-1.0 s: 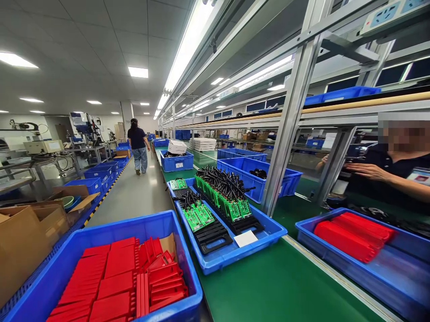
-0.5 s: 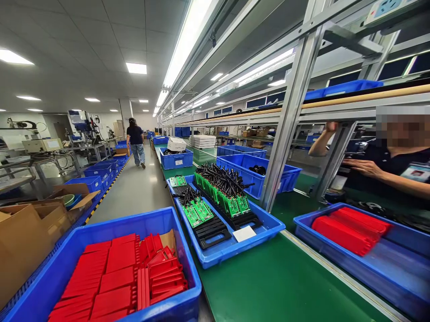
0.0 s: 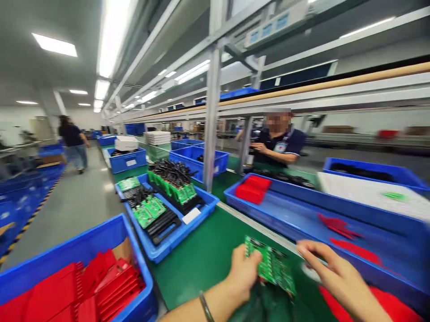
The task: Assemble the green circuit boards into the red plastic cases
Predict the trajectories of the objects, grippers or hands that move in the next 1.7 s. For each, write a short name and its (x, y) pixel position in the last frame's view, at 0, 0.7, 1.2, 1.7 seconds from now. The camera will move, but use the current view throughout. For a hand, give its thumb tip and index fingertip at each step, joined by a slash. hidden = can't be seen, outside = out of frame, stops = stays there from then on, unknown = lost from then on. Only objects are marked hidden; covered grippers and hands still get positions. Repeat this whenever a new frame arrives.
green circuit board with black cables: (259, 257) (257, 253) (247, 245) (211, 231)
green circuit board with black cables: (282, 271) (287, 266) (306, 286) outside
left hand: (267, 251)/(264, 252) (261, 244)/(267, 251) (252, 236)/(251, 243) (245, 248)/(246, 235)
right hand: (298, 250)/(296, 249) (298, 259)/(294, 279) (300, 282)/(287, 290) outside

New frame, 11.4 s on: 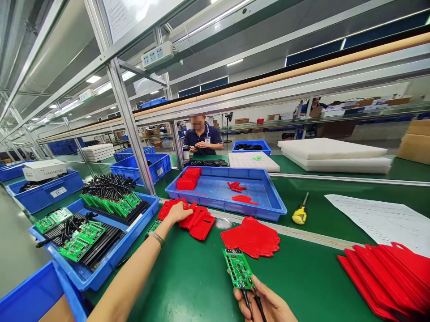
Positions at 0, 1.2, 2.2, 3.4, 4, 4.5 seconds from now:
green circuit board with black cables: (239, 268) (225, 270) (224, 276) (209, 265) (207, 263) (211, 268)
red plastic case base: (180, 213) (217, 259) (221, 269) (205, 260) (205, 260) (208, 264)
left hand: (189, 206)/(187, 207) (226, 258)/(217, 235) (226, 263)/(235, 251) (204, 247)/(208, 240) (205, 247)/(209, 237) (210, 252)/(215, 243)
right hand: (243, 273)/(238, 288) (228, 296)/(225, 265) (229, 277)/(235, 318) (221, 288)/(221, 321) (223, 304)/(219, 297) (233, 289)/(234, 307)

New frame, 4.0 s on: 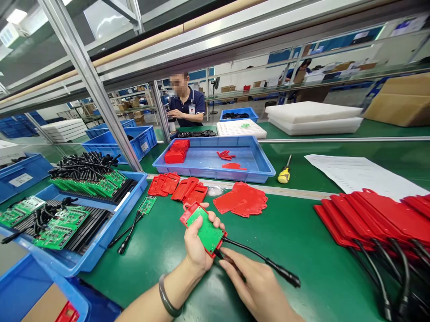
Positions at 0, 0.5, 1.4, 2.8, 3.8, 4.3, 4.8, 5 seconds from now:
green circuit board with black cables: (206, 231) (210, 234) (209, 235) (241, 239) (251, 234) (220, 218) (212, 213) (216, 216)
red plastic case base: (203, 228) (207, 231) (206, 232) (242, 236) (252, 231) (220, 217) (211, 211) (215, 214)
left hand: (203, 216)/(206, 206) (208, 220)/(212, 211) (207, 220)/(213, 212) (248, 252)/(247, 241) (249, 247)/(238, 241) (223, 218)/(228, 222) (213, 212)/(215, 212) (216, 216)/(220, 216)
right hand: (224, 263)/(219, 257) (232, 248)/(232, 261) (229, 242)/(226, 264) (239, 234)/(230, 224) (246, 229)/(240, 225) (242, 206)/(229, 204) (231, 204)/(223, 196) (246, 208)/(238, 208)

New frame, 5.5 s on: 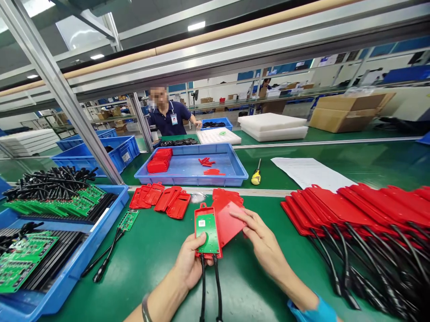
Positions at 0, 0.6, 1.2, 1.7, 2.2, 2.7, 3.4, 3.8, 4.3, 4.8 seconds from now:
green circuit board with black cables: (207, 233) (213, 233) (210, 243) hidden hidden hidden hidden hidden hidden hidden
red plastic case base: (207, 230) (211, 230) (209, 241) (222, 250) (229, 257) (236, 280) (224, 258) (221, 257) (220, 260) (217, 284)
flat red plastic case lid: (230, 223) (230, 241) (225, 247) (224, 248) (230, 255) (236, 273) (224, 254) (222, 253) (220, 256) (218, 282)
left hand: (209, 232)/(211, 235) (220, 236)/(228, 241) (207, 232)/(228, 248) (220, 240)/(228, 243) (225, 248)/(235, 257) (244, 299)/(250, 286) (233, 266)/(232, 262) (221, 261)/(223, 255) (222, 267)/(220, 257) (226, 263)/(223, 268)
right hand: (242, 225)/(228, 215) (236, 228)/(235, 216) (230, 233)/(226, 219) (228, 235)/(228, 219) (230, 237)/(221, 241) (217, 245)/(213, 249) (229, 259)/(225, 250) (227, 272)/(225, 250) (227, 271)/(223, 261) (233, 274)/(231, 277)

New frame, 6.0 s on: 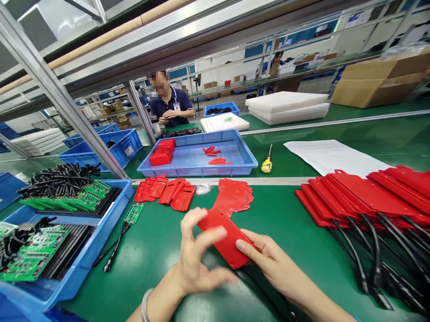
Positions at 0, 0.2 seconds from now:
red plastic case base: (227, 240) (220, 248)
flat red plastic case lid: (227, 237) (221, 245)
left hand: (237, 277)/(222, 227) (213, 234)/(207, 206)
right hand: (235, 241)/(222, 240) (226, 250)/(219, 252)

